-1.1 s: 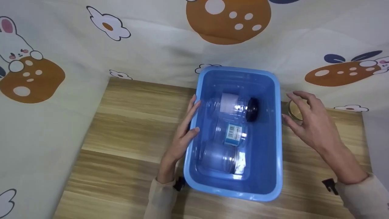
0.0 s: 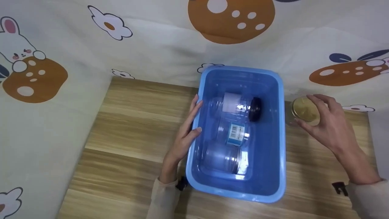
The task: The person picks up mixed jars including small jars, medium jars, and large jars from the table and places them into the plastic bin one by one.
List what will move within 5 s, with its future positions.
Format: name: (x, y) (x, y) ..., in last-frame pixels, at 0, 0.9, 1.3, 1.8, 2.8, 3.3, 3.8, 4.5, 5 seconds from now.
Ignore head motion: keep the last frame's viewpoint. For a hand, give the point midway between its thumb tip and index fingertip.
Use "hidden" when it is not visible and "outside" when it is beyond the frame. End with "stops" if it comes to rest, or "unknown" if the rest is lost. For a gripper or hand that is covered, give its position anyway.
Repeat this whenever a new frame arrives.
clear jar with gold lid: (303, 111) (303, 111) (303, 111) (303, 111) (303, 111) (304, 110) (305, 110) (307, 113) (310, 115)

